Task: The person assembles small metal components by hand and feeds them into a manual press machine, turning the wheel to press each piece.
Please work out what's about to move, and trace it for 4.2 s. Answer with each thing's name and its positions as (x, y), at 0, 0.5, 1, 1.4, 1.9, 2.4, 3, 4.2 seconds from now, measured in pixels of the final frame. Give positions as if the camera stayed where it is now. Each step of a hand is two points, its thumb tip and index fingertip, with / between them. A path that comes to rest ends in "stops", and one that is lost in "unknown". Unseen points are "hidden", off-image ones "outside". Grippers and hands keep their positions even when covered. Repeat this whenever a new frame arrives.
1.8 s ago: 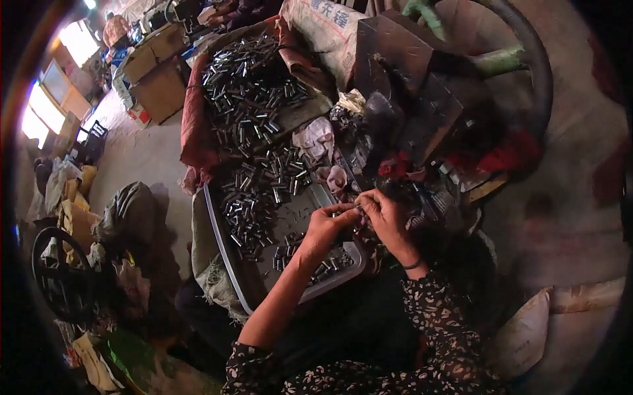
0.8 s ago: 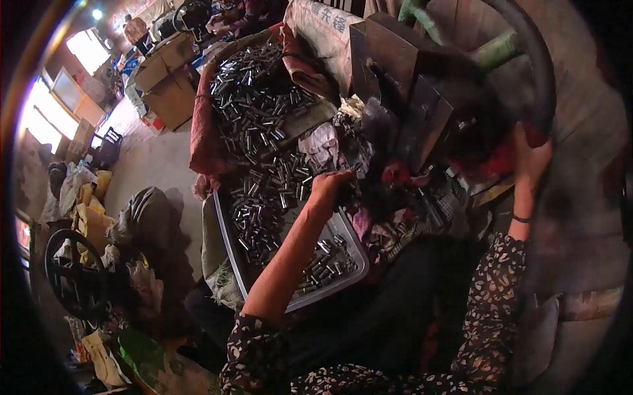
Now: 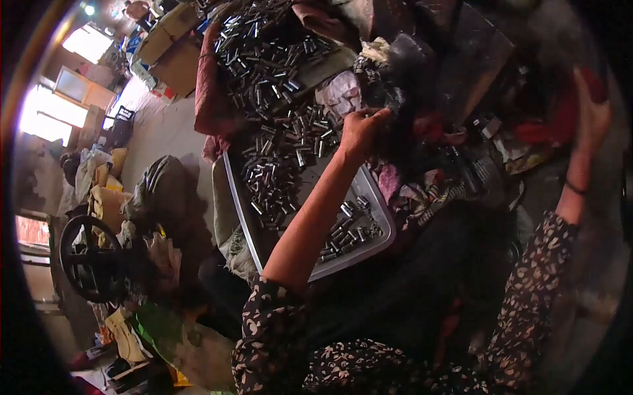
green press handwheel with red cloth grip: (559, 49) outside stops
handful of small metal tubes: hidden (335, 151) (296, 218) (312, 229) (266, 233) (271, 225) (297, 216) (300, 211)
small metal tube with insert: hidden hidden hidden hidden hidden (314, 186) (316, 199) (322, 190)
left hand: (388, 112)/(388, 119) (328, 125)/(343, 127) (287, 194)/(302, 194) (298, 202)/(316, 202) (253, 217)/(265, 209) (257, 205)/(271, 204) (319, 214)/(317, 205) (318, 199)/(320, 195)
right hand: (577, 67)/(591, 63) (389, 196)/(385, 193) (351, 211)/(349, 208) (338, 207)/(341, 197) (307, 171)/(296, 163) (316, 193)/(314, 179) (324, 200)/(318, 186) (329, 185)/(330, 180)

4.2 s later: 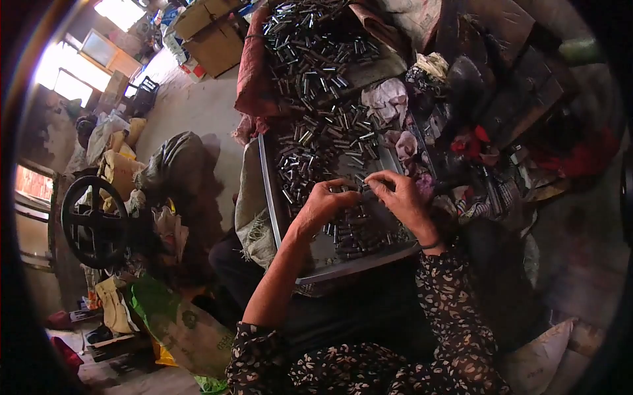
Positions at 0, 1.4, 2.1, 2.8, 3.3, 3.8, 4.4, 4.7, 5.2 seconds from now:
handful of small metal tubes: (336, 205) (342, 211) (339, 214) (368, 215) (382, 211) (291, 223) (253, 207) (346, 191) hidden
small metal tube with insert: (362, 188) (361, 188) (360, 191) (437, 169) (410, 189) (299, 194) (266, 224) (369, 164) (424, 133)
left hand: (357, 196)/(358, 193) (353, 192)/(358, 195) (350, 195)/(356, 200) (379, 192)/(387, 193) (406, 195)/(409, 194) (290, 202)/(298, 198) (240, 185)/(250, 186) (357, 169)/(364, 171) (419, 133)/(422, 141)
right hand: (371, 184)/(371, 179) (369, 181)/(370, 177) (366, 183)/(367, 182) (444, 164)/(442, 166) (418, 178)/(413, 180) (367, 194)/(361, 187) (523, 190)/(514, 177) (607, 180)/(622, 181) (594, 125)/(602, 132)

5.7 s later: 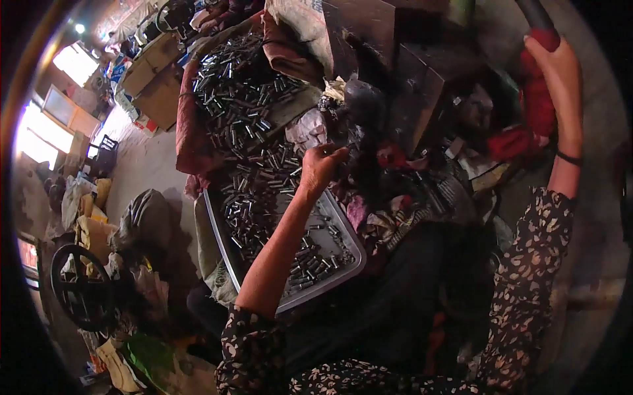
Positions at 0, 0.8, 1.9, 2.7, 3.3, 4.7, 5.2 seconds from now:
green press handwheel with red cloth grip: (500, 30) (473, 33) (473, 33) (473, 33) (473, 33) (500, 21) (493, 15)
handful of small metal tubes: hidden (316, 178) (283, 228) (289, 242) hidden hidden hidden
small metal tube with insert: (348, 149) (323, 153) hidden hidden hidden hidden hidden
small metal tube with insert: hidden hidden (313, 207) (302, 218) (310, 223) (352, 147) (343, 147)
left hand: (343, 150)/(339, 150) (318, 163)/(324, 158) (293, 216)/(297, 213) (294, 225)/(299, 229) (302, 231)/(305, 233) (351, 147)/(349, 150) (342, 147)/(344, 151)
right hand: (528, 39)/(535, 41) (399, 180)/(392, 166) (318, 208)/(316, 204) (310, 214)/(307, 212) (338, 214)/(336, 198) (528, 37)/(541, 36) (531, 95)/(556, 80)

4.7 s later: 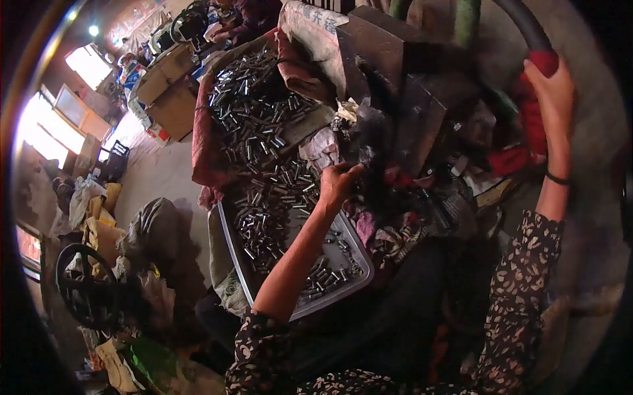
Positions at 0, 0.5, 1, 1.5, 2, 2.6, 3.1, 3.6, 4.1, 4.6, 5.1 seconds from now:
green press handwheel with red cloth grip: (500, 44) (488, 45) (448, 56) stops
handful of small metal tubes: hidden hidden (254, 233) (276, 240) (288, 241) (301, 242) (302, 243) (302, 246) (300, 245) stops
small metal tube with insert: hidden hidden hidden (308, 209) (333, 210) (320, 222) (314, 225) (314, 226) stops
left hand: (361, 166)/(359, 169) (353, 166)/(355, 169) (238, 215)/(251, 212) (270, 220)/(281, 212) (329, 236)/(332, 230) (312, 249)/(311, 232) (306, 232)/(310, 228) (305, 233)/(306, 226) (303, 232)/(307, 226) (304, 235)/(307, 227) (305, 237)/(307, 233)
right hand: (525, 58)/(539, 55) (526, 117)/(549, 101) (303, 213)/(302, 210) (313, 209)/(314, 205) (335, 205)/(335, 198) (332, 218)/(329, 214) (325, 221)/(322, 214) (326, 222)/(323, 217) (324, 222)/(322, 218) stops

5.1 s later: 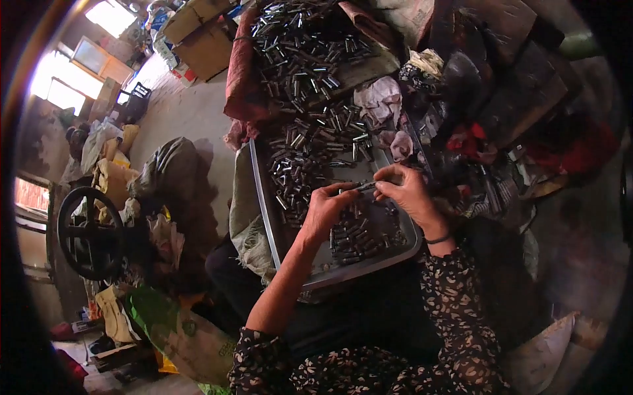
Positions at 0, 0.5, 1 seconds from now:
handful of small metal tubes: (343, 204) (339, 206) (325, 214)
small metal tube with insert: (364, 186) (363, 188) (351, 197)
left hand: (354, 192)/(355, 188) (354, 193)/(357, 192) (346, 206)/(347, 205)
right hand: (378, 183)/(375, 178) (374, 188)/(370, 181) (363, 197)/(360, 187)

